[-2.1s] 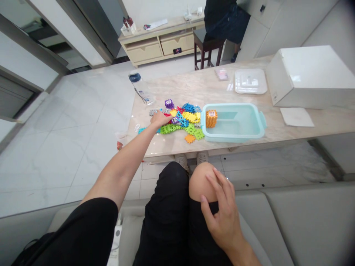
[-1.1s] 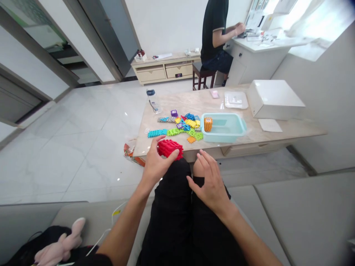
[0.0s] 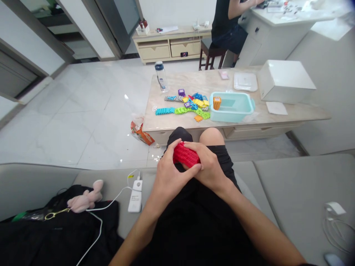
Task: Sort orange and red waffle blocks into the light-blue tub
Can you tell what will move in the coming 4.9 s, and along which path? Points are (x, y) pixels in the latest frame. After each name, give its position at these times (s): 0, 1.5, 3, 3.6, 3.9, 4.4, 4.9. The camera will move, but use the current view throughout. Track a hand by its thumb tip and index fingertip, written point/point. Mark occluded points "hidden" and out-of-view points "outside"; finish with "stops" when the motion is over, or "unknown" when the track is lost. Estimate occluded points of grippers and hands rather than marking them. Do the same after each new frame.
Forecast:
stack of red waffle blocks: (186, 156) (206, 164) (229, 184) (220, 161) (217, 161) (223, 149) (239, 90)
small bunch of red waffle blocks: hidden (185, 171) (202, 186) (194, 169) (191, 168) (191, 157) (193, 117)
left hand: (197, 165)/(182, 139) (188, 165)/(184, 159) (201, 181)/(203, 173) (192, 164)/(195, 157) (190, 164)/(192, 155) (189, 154)/(190, 147) (189, 114)/(189, 111)
right hand: (185, 160)/(182, 145) (194, 174)/(196, 158) (219, 186)/(219, 174) (208, 164)/(208, 154) (206, 165)/(206, 154) (213, 152)/(213, 144) (229, 97)/(235, 93)

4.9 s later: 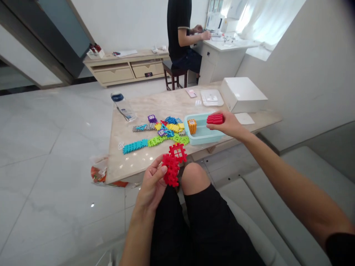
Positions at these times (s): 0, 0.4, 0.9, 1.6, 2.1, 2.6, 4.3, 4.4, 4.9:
stack of red waffle blocks: (215, 119) (202, 127) (199, 127) stops
small bunch of red waffle blocks: (173, 166) (176, 158) (180, 159) (182, 160) (179, 158) (175, 163) (181, 140) (184, 139) (185, 139)
left hand: (167, 167)/(166, 155) (170, 158)/(171, 151) (175, 159)/(174, 152) (177, 159)/(177, 153) (174, 157)/(173, 150) (173, 170)/(169, 153) (186, 143)/(183, 134) (188, 144)/(186, 135) (184, 145)/(183, 141)
right hand: (207, 127)/(211, 119) (203, 133)/(201, 126) (200, 132)/(196, 125) (202, 133)/(204, 128) (201, 132)/(201, 127) (181, 142)/(171, 144) (184, 123)/(175, 132) (187, 124)/(177, 132) (186, 129)/(181, 130)

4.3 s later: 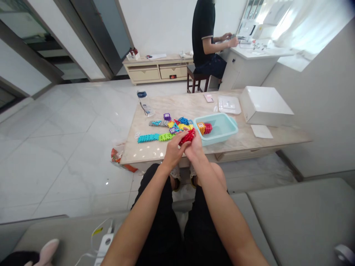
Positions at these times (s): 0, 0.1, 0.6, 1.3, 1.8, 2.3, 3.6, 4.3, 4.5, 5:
small bunch of red waffle blocks: (187, 138) (191, 139) (191, 139) (182, 143) (182, 146) (180, 145) (181, 147) (177, 147) (178, 147) (176, 145)
left hand: (191, 142)/(191, 133) (193, 144)/(193, 135) (189, 143)/(189, 140) (185, 148)/(181, 136) (183, 152)/(183, 139) (182, 152)/(183, 140) (185, 153)/(182, 140) (184, 152)/(181, 140) (184, 151)/(181, 139) (182, 149)/(178, 138)
right hand: (193, 124)/(183, 131) (196, 125)/(186, 131) (195, 130)/(189, 130) (181, 130)/(179, 138) (178, 133)/(175, 141) (173, 146)/(174, 146) (181, 135)/(177, 135) (174, 146)/(175, 149) (174, 147)/(174, 149) (174, 145)/(171, 146)

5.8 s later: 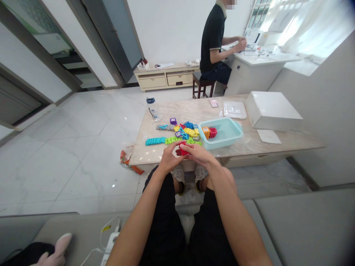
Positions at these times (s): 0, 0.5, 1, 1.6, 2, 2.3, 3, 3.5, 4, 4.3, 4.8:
small bunch of red waffle blocks: (184, 149) (188, 143) (179, 149) stops
left hand: (188, 153)/(186, 142) (185, 151)/(180, 138) (177, 145)/(180, 149) (178, 148)/(181, 152) (179, 149)/(182, 150) (177, 147)/(180, 151) (180, 147)/(181, 153) (179, 146)/(182, 149) stops
right hand: (179, 148)/(178, 149) (181, 145)/(183, 142) (175, 156)/(173, 143) (177, 156)/(172, 143) (176, 156)/(173, 142) (175, 156)/(174, 144) (174, 158)/(175, 146) (176, 157)/(175, 144) stops

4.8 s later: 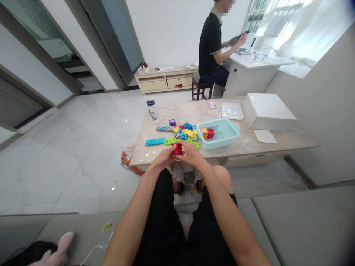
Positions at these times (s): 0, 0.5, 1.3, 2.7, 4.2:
small bunch of red waffle blocks: (177, 149) (178, 149) (186, 150) (179, 146) (213, 128)
left hand: (178, 145)/(182, 150) (176, 145)/(182, 147) (185, 150)/(184, 147) (177, 149)/(178, 146) (177, 169)/(181, 167)
right hand: (176, 155)/(175, 143) (175, 155)/(174, 143) (183, 154)/(181, 144) (181, 150)/(181, 146) (218, 122)/(220, 124)

